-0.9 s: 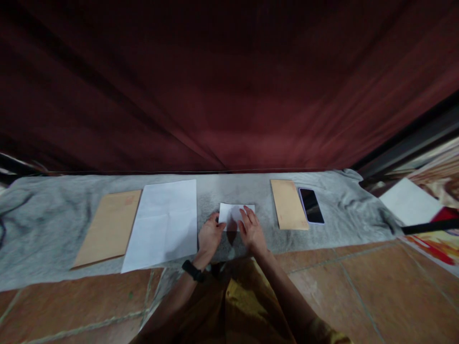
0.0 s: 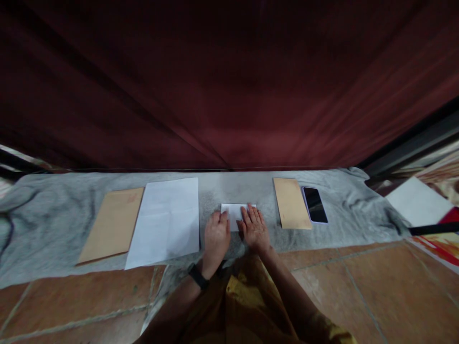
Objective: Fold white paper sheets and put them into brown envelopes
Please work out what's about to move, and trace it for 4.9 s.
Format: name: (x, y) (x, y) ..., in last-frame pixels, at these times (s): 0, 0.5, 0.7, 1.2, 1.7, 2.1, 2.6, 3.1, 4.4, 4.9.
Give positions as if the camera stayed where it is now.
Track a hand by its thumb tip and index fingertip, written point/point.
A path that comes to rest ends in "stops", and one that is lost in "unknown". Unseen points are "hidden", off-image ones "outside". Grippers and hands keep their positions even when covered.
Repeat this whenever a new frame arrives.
left hand: (228, 222)/(228, 212) (239, 223)/(231, 208) (238, 223)/(231, 207) (241, 224)/(229, 208) (233, 223)/(230, 208) (229, 224)/(224, 209) (237, 224)/(234, 209) (239, 225)/(231, 208) (225, 230)/(221, 214) (248, 242)/(246, 223)
right hand: (241, 223)/(243, 209) (244, 223)/(243, 209) (247, 222)/(250, 207) (248, 219)/(252, 206) (238, 220)/(241, 207) (241, 220)/(244, 206) (242, 219)/(244, 206) (246, 220)/(250, 206) (249, 225)/(251, 210) (250, 226)/(251, 211)

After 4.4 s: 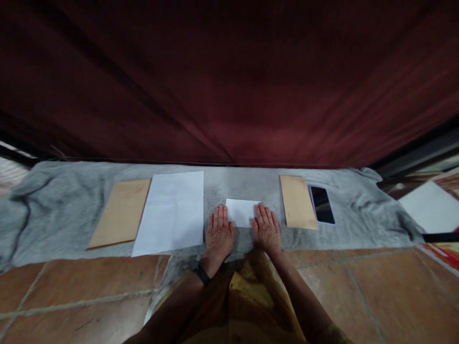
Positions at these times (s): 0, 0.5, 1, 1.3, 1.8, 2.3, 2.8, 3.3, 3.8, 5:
folded white paper: (243, 213) (242, 209) (244, 211) (244, 213) (244, 209) (244, 212) (244, 212) (244, 213) (244, 213) (249, 202)
left hand: (229, 224)/(226, 209) (252, 237)/(251, 219) (252, 241)/(255, 223) (253, 241)/(255, 223) (252, 241)/(252, 221) (246, 233)/(244, 215) (244, 220)/(236, 202) (238, 219)/(230, 202) (239, 220)/(231, 203) (233, 208)/(239, 205)
right hand: (254, 221)/(256, 207) (254, 222)/(256, 208) (260, 223)/(262, 209) (264, 224)/(264, 211) (254, 221)/(252, 207) unknown

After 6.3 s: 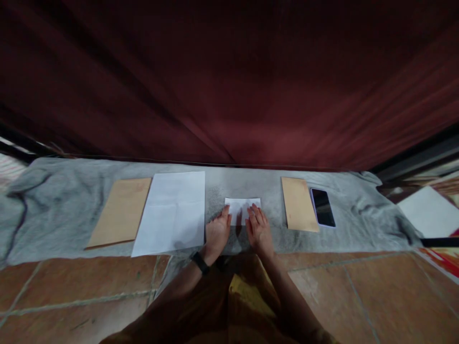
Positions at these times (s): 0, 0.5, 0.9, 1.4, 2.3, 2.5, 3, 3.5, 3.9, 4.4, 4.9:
left hand: (229, 216)/(227, 207) (241, 226)/(242, 212) (241, 236)/(235, 216) (241, 219)/(240, 203) (238, 219)/(240, 203) (237, 218)/(235, 203) (237, 219)/(232, 203) unknown
right hand: (249, 222)/(248, 210) (247, 223)/(248, 209) (247, 223)/(251, 209) (247, 224)/(253, 209) (242, 215)/(242, 203) (244, 215)/(245, 202) (249, 216)/(254, 203) (250, 216)/(256, 204) stops

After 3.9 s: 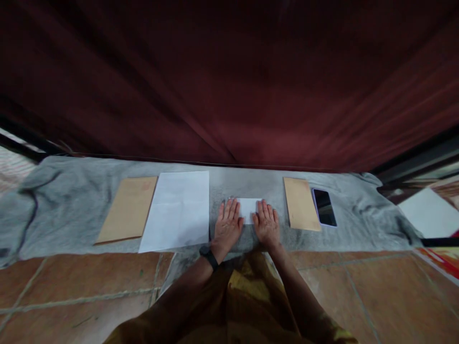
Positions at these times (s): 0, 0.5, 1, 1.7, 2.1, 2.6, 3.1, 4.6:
left hand: (242, 219)/(239, 204) (246, 233)/(245, 216) (246, 239)/(239, 216) (248, 242)/(241, 217) (244, 244)/(237, 219) (246, 220)/(242, 203) (242, 216)/(234, 200) (234, 212)/(234, 219)
right hand: (254, 215)/(259, 203) (255, 216)/(259, 203) (256, 217)/(260, 203) (245, 216)/(246, 203) (250, 216)/(255, 202) (252, 215)/(258, 202) (259, 212)/(260, 201) (263, 205)/(262, 203)

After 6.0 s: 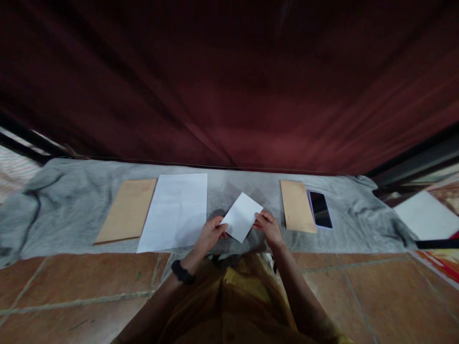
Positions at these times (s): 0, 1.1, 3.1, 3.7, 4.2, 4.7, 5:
folded white paper: (242, 217) (255, 220) (231, 221) (244, 222) (243, 222) (251, 215) (260, 213)
brown envelope: (128, 209) (128, 209) (128, 209) (131, 208) (128, 205) (125, 201) (184, 215)
left hand: (229, 225)/(227, 229) (230, 225)/(238, 219) (224, 218)/(222, 222) (134, 221)/(110, 219) (120, 216)/(103, 224) (135, 215)/(129, 218) (208, 221)/(202, 223)
right hand: (255, 214)/(256, 216) (264, 220)/(262, 218) (245, 230)/(244, 229) (254, 225)/(253, 223) (252, 225)/(252, 223) (257, 223)/(258, 220) (263, 222)/(266, 220)

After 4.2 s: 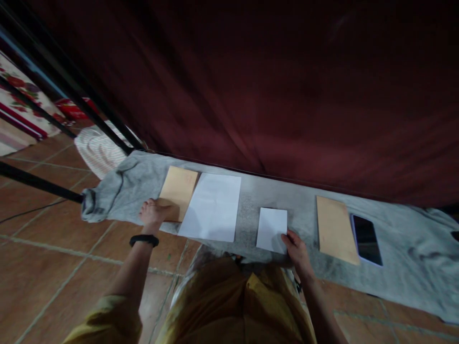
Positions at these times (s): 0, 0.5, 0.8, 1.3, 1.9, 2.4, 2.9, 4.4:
folded white paper: (272, 230) (281, 225) (291, 225) (288, 223) (282, 240) (295, 231) (292, 226) (288, 229)
brown envelope: (177, 193) (179, 189) (221, 211) (241, 216) (239, 215) (241, 215) (242, 214) (244, 218)
left hand: (172, 200)/(159, 204) (185, 202)/(180, 204) (242, 221)/(235, 222) (270, 243)/(268, 244) (262, 241)/(260, 247) (248, 241)/(257, 208) (248, 236)/(260, 207) (253, 236)/(261, 205)
right hand: (282, 236)/(281, 234) (288, 234)/(288, 232) (294, 235)/(297, 234) (288, 235)/(291, 232) (296, 245)/(294, 240) (305, 242)/(306, 240) (303, 237)/(302, 235) (298, 237)/(297, 236)

